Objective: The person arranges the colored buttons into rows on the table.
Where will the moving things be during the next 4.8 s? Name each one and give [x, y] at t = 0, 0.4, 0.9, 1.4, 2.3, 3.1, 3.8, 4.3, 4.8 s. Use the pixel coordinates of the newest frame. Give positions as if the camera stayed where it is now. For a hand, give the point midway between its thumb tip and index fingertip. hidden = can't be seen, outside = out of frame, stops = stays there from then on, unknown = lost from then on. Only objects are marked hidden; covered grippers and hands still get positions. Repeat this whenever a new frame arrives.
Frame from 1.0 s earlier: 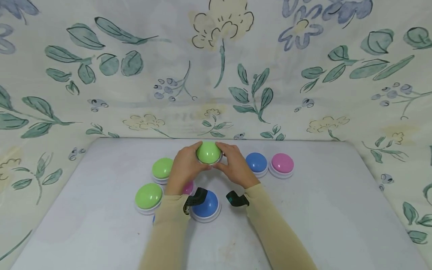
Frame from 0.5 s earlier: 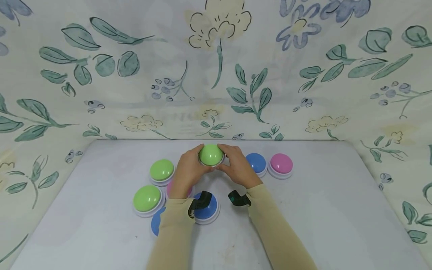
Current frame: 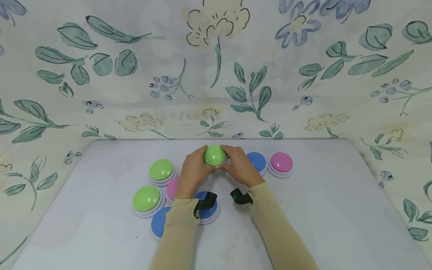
green dome button: [215, 156] [217, 157] [221, 159] [225, 161] stops
left hand: [201, 158] [204, 158] [207, 160] [211, 163] [215, 166] [214, 163] [196, 152] [180, 154] [170, 166]
right hand: [209, 156] [212, 157] [217, 158] [223, 157] [225, 157] [223, 157] [216, 154] [203, 158] [185, 169]

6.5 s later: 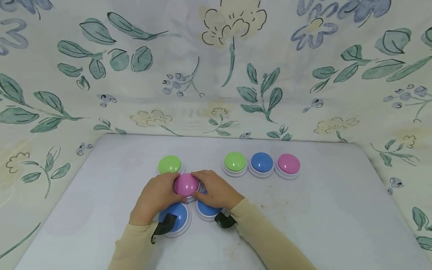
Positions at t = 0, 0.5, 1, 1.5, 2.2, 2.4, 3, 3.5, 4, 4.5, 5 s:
pink dome button: [186, 186] [185, 186] [185, 185] [184, 184] [186, 180] [187, 178] [192, 173] [193, 172] [197, 168] [200, 164] [203, 163]
left hand: [173, 189] [174, 188] [172, 187] [171, 184] [172, 180] [173, 178] [176, 173] [179, 171] [183, 167] [187, 164] [190, 164]
right hand: [182, 182] [182, 182] [181, 181] [181, 181] [182, 179] [183, 176] [188, 172] [189, 171] [193, 167] [197, 164] [199, 163]

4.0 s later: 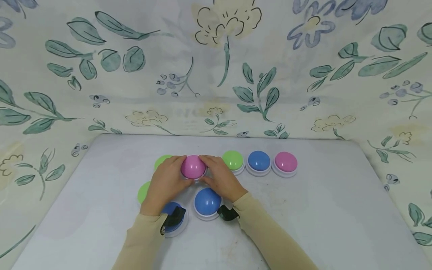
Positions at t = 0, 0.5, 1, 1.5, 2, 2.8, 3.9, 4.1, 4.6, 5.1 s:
pink dome button: [193, 168] [197, 164] [199, 163] [203, 162] stops
left hand: [179, 167] [184, 164] [186, 164] [190, 163] [191, 163] [190, 162] [178, 171] [177, 175] [182, 192] [188, 204]
right hand: [189, 168] [193, 164] [196, 163] [198, 163] [198, 165] [196, 165] [200, 169] [202, 175] [200, 192] [203, 199]

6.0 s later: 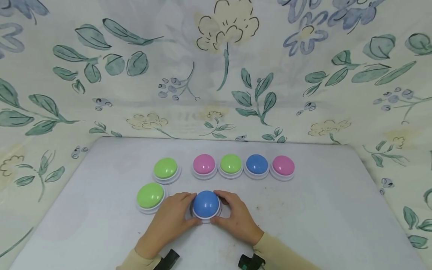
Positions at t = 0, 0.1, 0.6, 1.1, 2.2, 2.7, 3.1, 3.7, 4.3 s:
blue dome button: [206, 206] [206, 206] [207, 205] [213, 203] [245, 201] [258, 200] [267, 198] [276, 197] [283, 196]
left hand: [188, 206] [188, 206] [189, 205] [195, 201] [226, 200] [238, 197] [246, 197] [256, 195] [263, 195]
right hand: [202, 204] [202, 204] [202, 202] [209, 200] [240, 201] [252, 200] [260, 199] [268, 196] [274, 195]

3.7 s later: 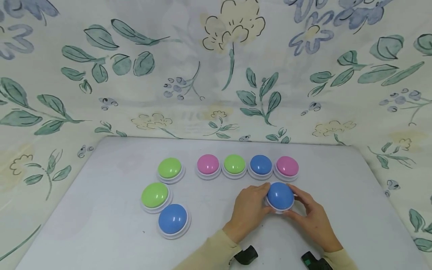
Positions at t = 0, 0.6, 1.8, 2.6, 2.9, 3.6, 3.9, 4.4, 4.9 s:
blue dome button: [280, 197] [288, 196] [292, 196] stops
left hand: [260, 195] [268, 196] [271, 194] [271, 192] [272, 191] [269, 190] [268, 187] [267, 189] [251, 190]
right hand: [273, 196] [278, 196] [282, 194] [285, 192] [285, 192] [287, 190] [286, 191] [281, 191] [264, 198]

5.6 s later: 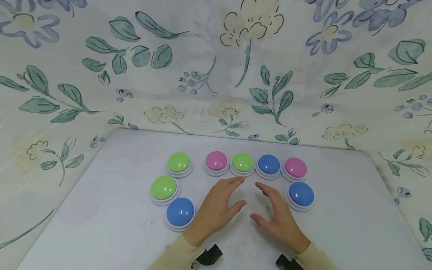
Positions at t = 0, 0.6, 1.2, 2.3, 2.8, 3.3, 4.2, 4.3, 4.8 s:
blue dome button: [181, 214] [181, 214] [181, 214] [181, 213] [181, 214] [181, 215] [186, 214] [188, 214] [197, 211]
left hand: [234, 189] [204, 189] [177, 195] [162, 212] [166, 216] [166, 216] [171, 216] [173, 216] [182, 213]
right hand: [242, 198] [225, 197] [204, 199] [176, 207] [175, 210] [175, 210] [180, 209] [181, 209] [191, 207]

